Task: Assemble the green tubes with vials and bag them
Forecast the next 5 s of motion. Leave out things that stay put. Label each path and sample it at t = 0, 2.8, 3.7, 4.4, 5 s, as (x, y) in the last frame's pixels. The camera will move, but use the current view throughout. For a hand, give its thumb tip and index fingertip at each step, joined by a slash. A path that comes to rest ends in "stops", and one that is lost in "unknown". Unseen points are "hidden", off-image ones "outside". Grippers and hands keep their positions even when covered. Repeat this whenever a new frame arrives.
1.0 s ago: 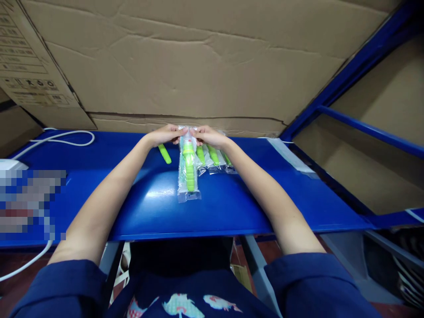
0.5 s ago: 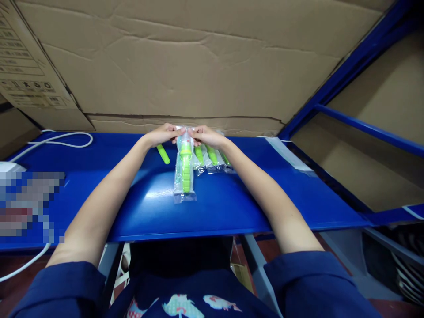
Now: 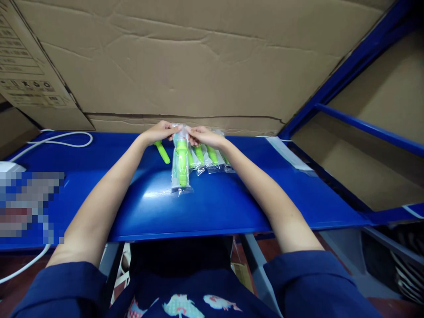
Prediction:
bagged green tube: (182, 162) (173, 160) stops
green tube with clear vial: (162, 152) hidden (142, 145) (146, 132) (151, 120)
clear plastic bag with paper insert: (289, 155) (263, 133) (204, 137) stops
right hand: (182, 126)/(189, 140) (255, 122)/(259, 115) (219, 128)/(215, 128) stops

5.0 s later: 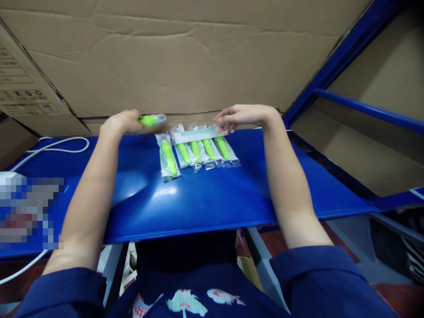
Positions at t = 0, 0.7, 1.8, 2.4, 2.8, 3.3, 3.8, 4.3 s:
green tube with clear vial: (144, 121) (188, 128) (224, 121) (220, 128) (222, 130) stops
clear plastic bag with paper insert: (198, 134) (196, 138) (196, 134) (170, 139) (167, 139) (164, 139) (160, 140) (159, 139)
left hand: (143, 130)/(139, 129) (185, 133)/(184, 123) (169, 136)/(170, 130) (136, 136)/(144, 135) (152, 129)/(149, 121) (187, 146)/(186, 132) (183, 146)/(182, 130) (182, 146)/(181, 129)
right hand: (213, 123)/(212, 126) (206, 135)/(205, 131) (215, 135)/(230, 134) (213, 140)/(226, 138) (214, 140)/(227, 139) (216, 143)/(228, 140) (217, 145)/(227, 141) (221, 146)/(229, 141)

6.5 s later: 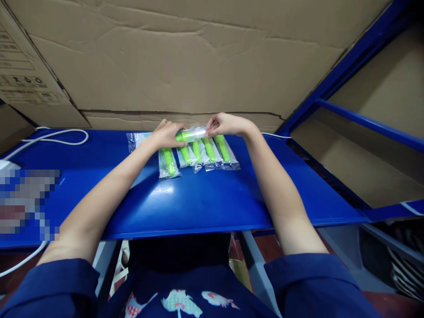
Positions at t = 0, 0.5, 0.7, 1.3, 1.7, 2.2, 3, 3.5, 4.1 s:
green tube with clear vial: (182, 137) (176, 137) (176, 137) (170, 139) (165, 143) (177, 157) (194, 162) stops
clear plastic bag with paper insert: (160, 139) (162, 139) (162, 139) (162, 141) (165, 142) (175, 158) (195, 166) stops
left hand: (186, 144)/(186, 131) (186, 143)/(187, 133) (185, 142)/(187, 132) (183, 144)/(183, 130) (189, 137)/(186, 129) (201, 130)/(187, 116) (191, 128)/(187, 129) (192, 131)/(186, 128) (190, 131)/(190, 125)
right hand: (206, 140)/(207, 133) (201, 141)/(194, 140) (200, 142)/(190, 139) (198, 132)/(203, 133) (188, 138)/(198, 141) (185, 126)/(194, 131) (192, 134)/(193, 134) (191, 133)/(191, 128) (193, 129)/(194, 125)

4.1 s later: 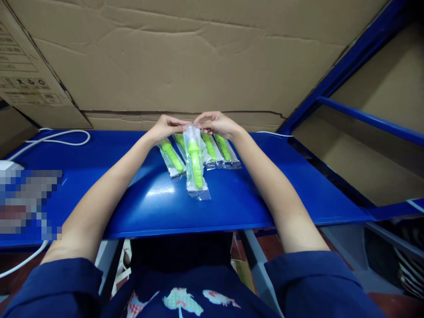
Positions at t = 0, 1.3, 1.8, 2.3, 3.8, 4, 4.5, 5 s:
left hand: (191, 129)/(190, 124) (195, 127)/(190, 137) (194, 129)/(189, 137) (191, 129)/(186, 138) (194, 129)/(182, 136) stops
right hand: (193, 128)/(194, 124) (194, 129)/(194, 126) (191, 116)/(195, 127) (188, 131)/(198, 135) (190, 130)/(198, 129) stops

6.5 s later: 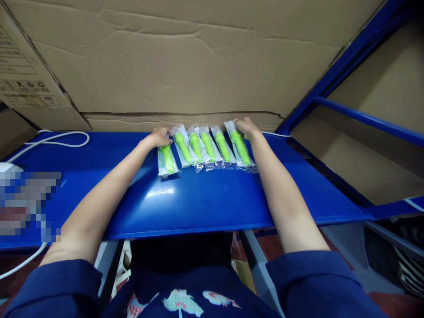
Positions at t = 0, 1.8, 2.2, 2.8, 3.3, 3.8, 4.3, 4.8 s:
bagged green tube: (167, 157) (167, 156) (165, 152) (162, 146) (158, 143) (143, 143) (141, 149) (141, 149)
bagged green tube: (183, 148) (183, 148) (183, 148) (183, 146) (177, 142) (159, 143) (161, 151) (161, 151)
bagged green tube: (196, 148) (196, 148) (196, 148) (197, 147) (190, 145) (172, 147) stops
bagged green tube: (209, 147) (209, 147) (209, 147) (209, 147) (204, 146) (187, 145) stops
bagged green tube: (223, 147) (223, 147) (223, 147) (223, 147) (220, 144) (203, 144) stops
green tube with clear vial: hidden (240, 148) (238, 147) (235, 145) (233, 143) (218, 148) stops
clear plastic bag with paper insert: hidden (241, 150) (239, 149) (237, 148) (234, 147) (220, 151) stops
left hand: (171, 143)/(172, 138) (170, 141)/(171, 138) (168, 135)/(168, 135) (201, 143)/(193, 132) (196, 151)/(191, 137) (176, 151)/(173, 137) (130, 130)/(133, 128) (140, 137)/(141, 134)

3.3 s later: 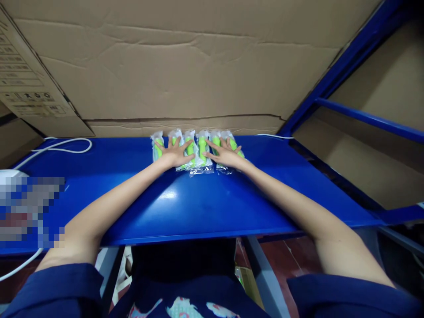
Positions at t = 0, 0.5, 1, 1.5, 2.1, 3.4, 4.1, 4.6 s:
bagged green tube: (158, 148) (143, 148) (141, 154) stops
bagged green tube: (176, 148) (158, 148) (158, 158) stops
bagged green tube: (190, 149) (172, 151) (172, 155) stops
bagged green tube: (203, 150) (185, 150) stops
bagged green tube: (218, 148) (200, 150) stops
green tube with clear vial: (233, 147) (218, 152) (217, 152) (217, 152) (198, 155) (189, 155) (114, 152) (125, 148)
clear plastic bag with paper insert: (235, 150) (220, 154) (219, 154) (218, 154) (204, 160) (197, 158) (239, 138) (253, 153)
left hand: (196, 155)/(191, 141) (176, 155)/(173, 142) (131, 136)/(134, 134) (141, 143)/(142, 139) (176, 149)/(172, 142) (169, 156)/(166, 150) (96, 127)/(106, 132) (136, 143)/(124, 128)
right hand: (203, 152)/(207, 139) (184, 150)/(191, 139) (222, 136)/(223, 136) (214, 154)/(220, 154) (204, 163)/(203, 157) (204, 162)/(198, 155) (242, 147)/(246, 144) (236, 144)/(243, 147)

